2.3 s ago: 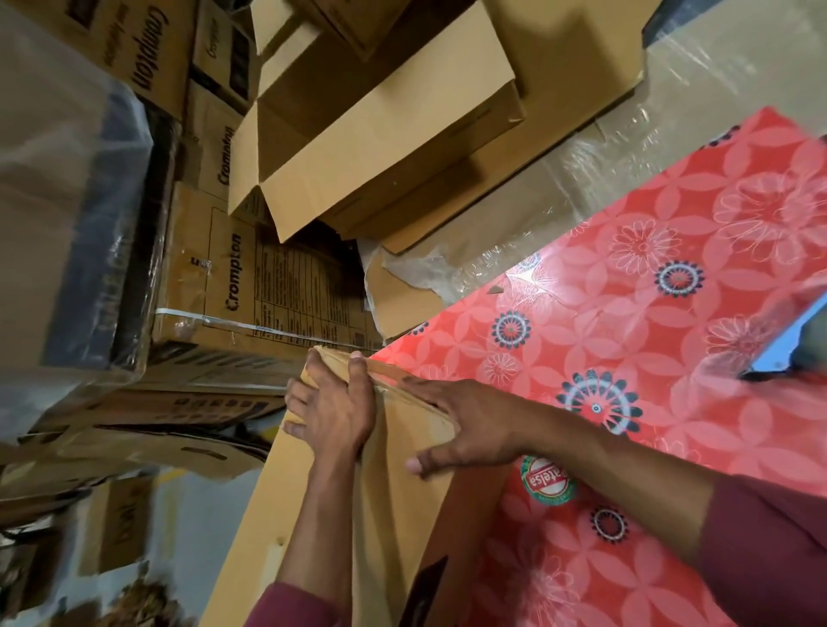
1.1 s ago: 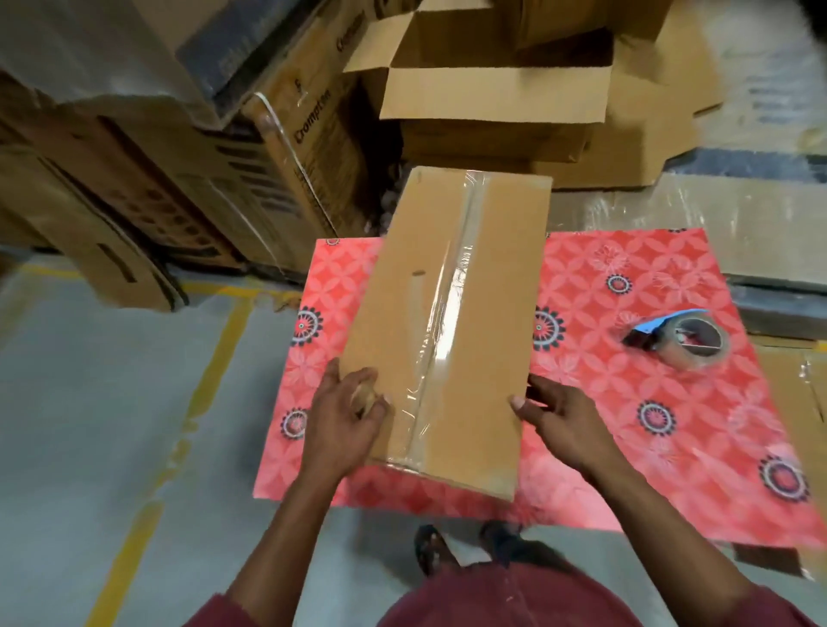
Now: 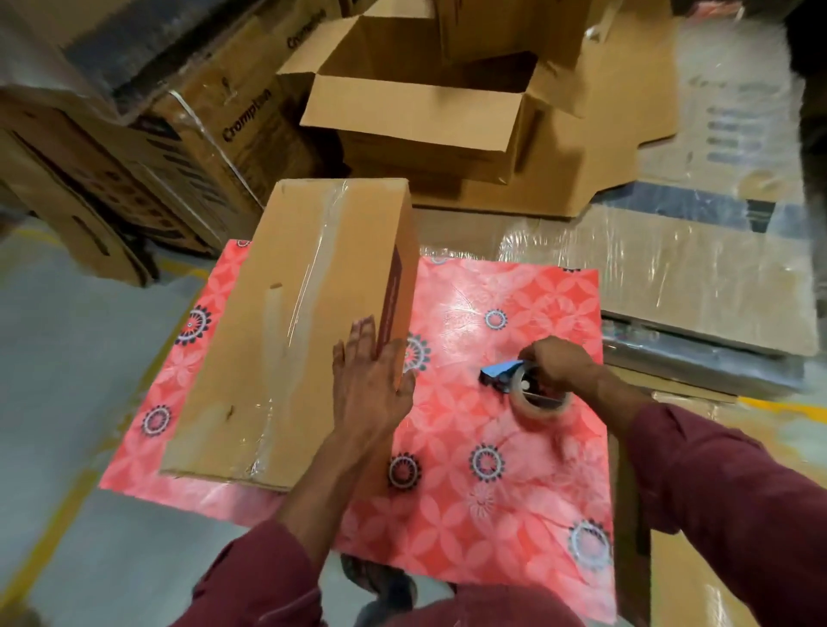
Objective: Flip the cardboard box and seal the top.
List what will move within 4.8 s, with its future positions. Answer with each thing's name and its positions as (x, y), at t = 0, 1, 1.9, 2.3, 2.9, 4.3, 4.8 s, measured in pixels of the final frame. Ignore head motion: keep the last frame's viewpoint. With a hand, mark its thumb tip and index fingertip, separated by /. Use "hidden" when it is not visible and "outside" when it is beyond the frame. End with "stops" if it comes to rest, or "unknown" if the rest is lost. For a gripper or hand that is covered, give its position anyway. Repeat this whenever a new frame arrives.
long taped cardboard box: (308, 330) (296, 333) (296, 333) (296, 333) (296, 333) (290, 332) (287, 341)
blue tape dispenser with clear tape roll: (530, 387) (264, 431) (168, 511) (193, 503) (222, 486) (182, 495) (317, 514)
left hand: (408, 372)/(394, 343) (228, 408)/(254, 427) (139, 476)/(147, 481) (146, 462)/(143, 478) (170, 465)/(173, 477) (196, 506)/(192, 455) (195, 515)/(191, 457)
right hand: (536, 376)/(522, 365) (283, 456)/(291, 403) (174, 547)/(197, 461) (192, 539)/(222, 454) (235, 510)/(237, 442) (186, 506)/(172, 471) (333, 529)/(299, 483)

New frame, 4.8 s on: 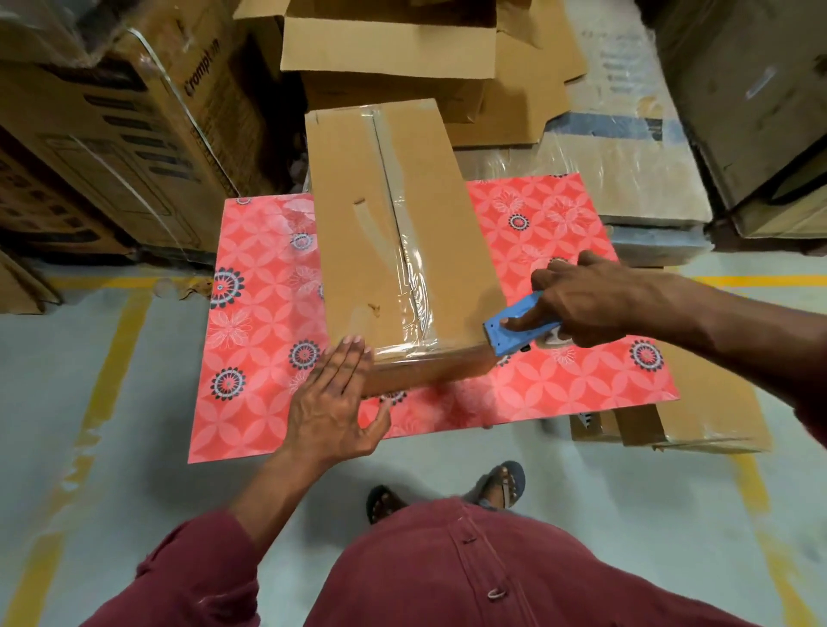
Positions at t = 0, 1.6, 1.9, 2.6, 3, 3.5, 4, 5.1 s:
long taped cardboard box: (398, 239) (435, 227) (443, 221) (468, 215) (462, 215) (388, 242) (350, 256) (359, 262)
blue tape dispenser with clear tape roll: (530, 326) (545, 332) (581, 340) (580, 330) stops
left hand: (384, 394)/(362, 346) (537, 363)/(517, 320) (543, 373)/(511, 337) (545, 367)/(510, 340) (524, 278)/(506, 271) (263, 360)/(303, 349) (266, 378)/(333, 362) (345, 372)/(357, 337)
right hand: (549, 330)/(497, 317) (561, 330)/(539, 318) (588, 341)/(550, 336) (578, 328)/(548, 318) (565, 301)/(539, 286) (398, 384)/(406, 343) (288, 428)/(333, 369) (367, 406)/(348, 360)

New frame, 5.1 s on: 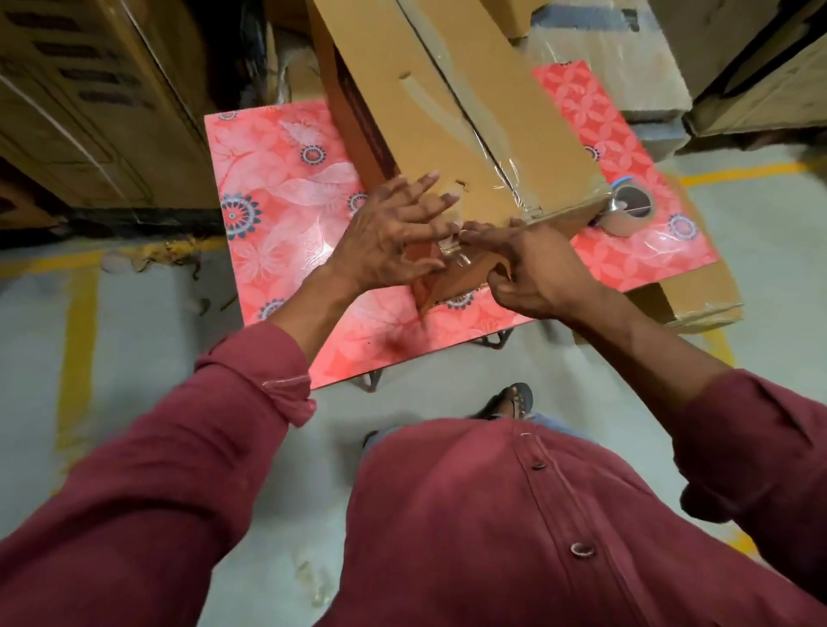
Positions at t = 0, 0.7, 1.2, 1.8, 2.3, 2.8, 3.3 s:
long taped cardboard box: (446, 129) (459, 139) (469, 135) (497, 113) (509, 123) (494, 124) (498, 121)
left hand: (447, 258)/(452, 219) (441, 267)/(449, 211) (453, 257)/(447, 215) (587, 181)/(601, 158) (595, 176)/(604, 177) (584, 180)/(602, 176) (591, 184)/(604, 178)
right hand: (500, 277)/(458, 239) (466, 332)/(456, 267) (474, 340)/(474, 278) (608, 248)/(627, 211) (575, 266)/(594, 212) (582, 248)/(584, 218) (612, 198)/(593, 228)

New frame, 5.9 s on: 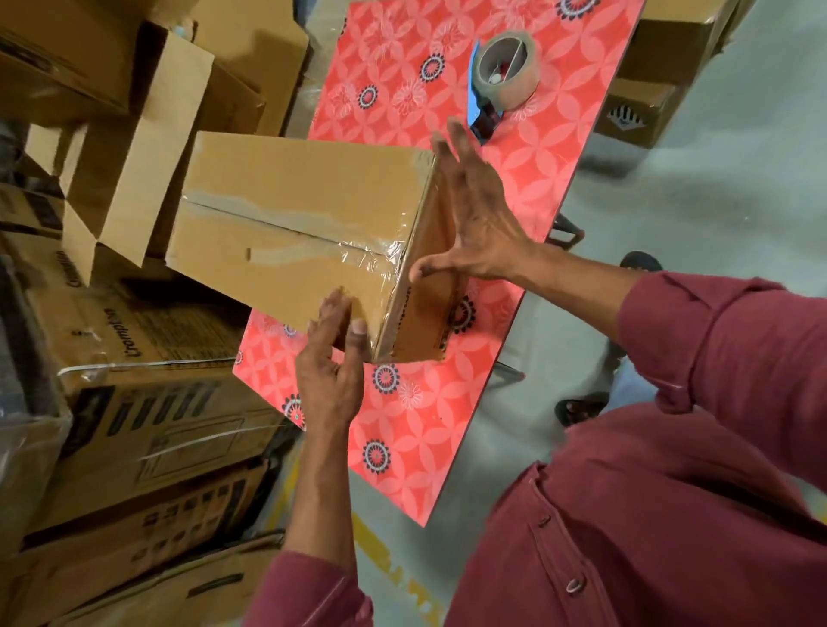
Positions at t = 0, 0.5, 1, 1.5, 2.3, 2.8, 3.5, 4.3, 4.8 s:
long taped cardboard box: hidden hidden (321, 235) (315, 240) (342, 242) (320, 305) (313, 332) (282, 324) (286, 276)

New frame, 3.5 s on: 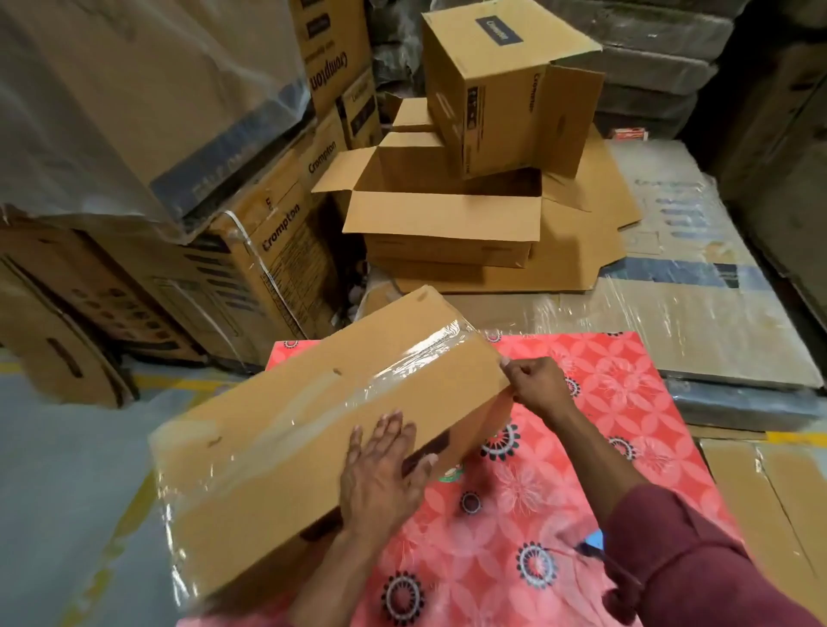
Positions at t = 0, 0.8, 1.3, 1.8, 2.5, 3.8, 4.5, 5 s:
long taped cardboard box: (336, 433) (332, 418) (377, 401) (416, 398) stops
blue tape dispenser with clear tape roll: (592, 544) (592, 544) (592, 544) (592, 544) (655, 555) (318, 591) (372, 566) (368, 566)
left hand: (432, 455)/(413, 431) (261, 517)/(238, 474) (318, 565)/(310, 503) (487, 516)/(468, 464) (592, 551)/(580, 523) (288, 533)/(300, 549) (298, 525)/(292, 543) (307, 536)/(312, 547)
right hand: (501, 363)/(518, 390) (337, 566)/(339, 588) (449, 499)/(461, 468) (632, 532)/(608, 499) (657, 541)/(639, 521) (338, 608)/(348, 521) (407, 595)/(397, 513) (393, 595)/(382, 498)

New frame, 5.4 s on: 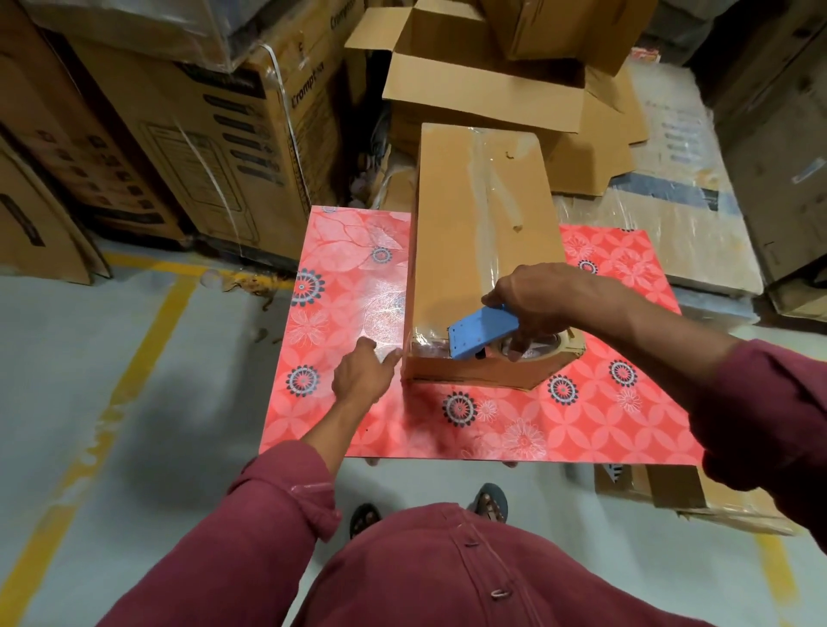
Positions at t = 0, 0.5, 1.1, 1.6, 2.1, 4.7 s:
long taped cardboard box: (486, 248) (484, 245) (488, 248) (490, 249) (487, 250) (510, 237)
blue tape dispenser with clear tape roll: (498, 334) (483, 334) (567, 339) (629, 345) (630, 345) (650, 394)
left hand: (395, 347)/(376, 353) (440, 376)/(441, 329) (432, 377)/(445, 332) (434, 378)/(446, 332) (557, 395)/(535, 336) (630, 403)/(575, 365)
right hand: (506, 361)/(492, 309) (495, 341)/(468, 336) (587, 352)/(548, 342) (642, 358)/(598, 336) (638, 359)/(601, 336) (645, 385)/(651, 386)

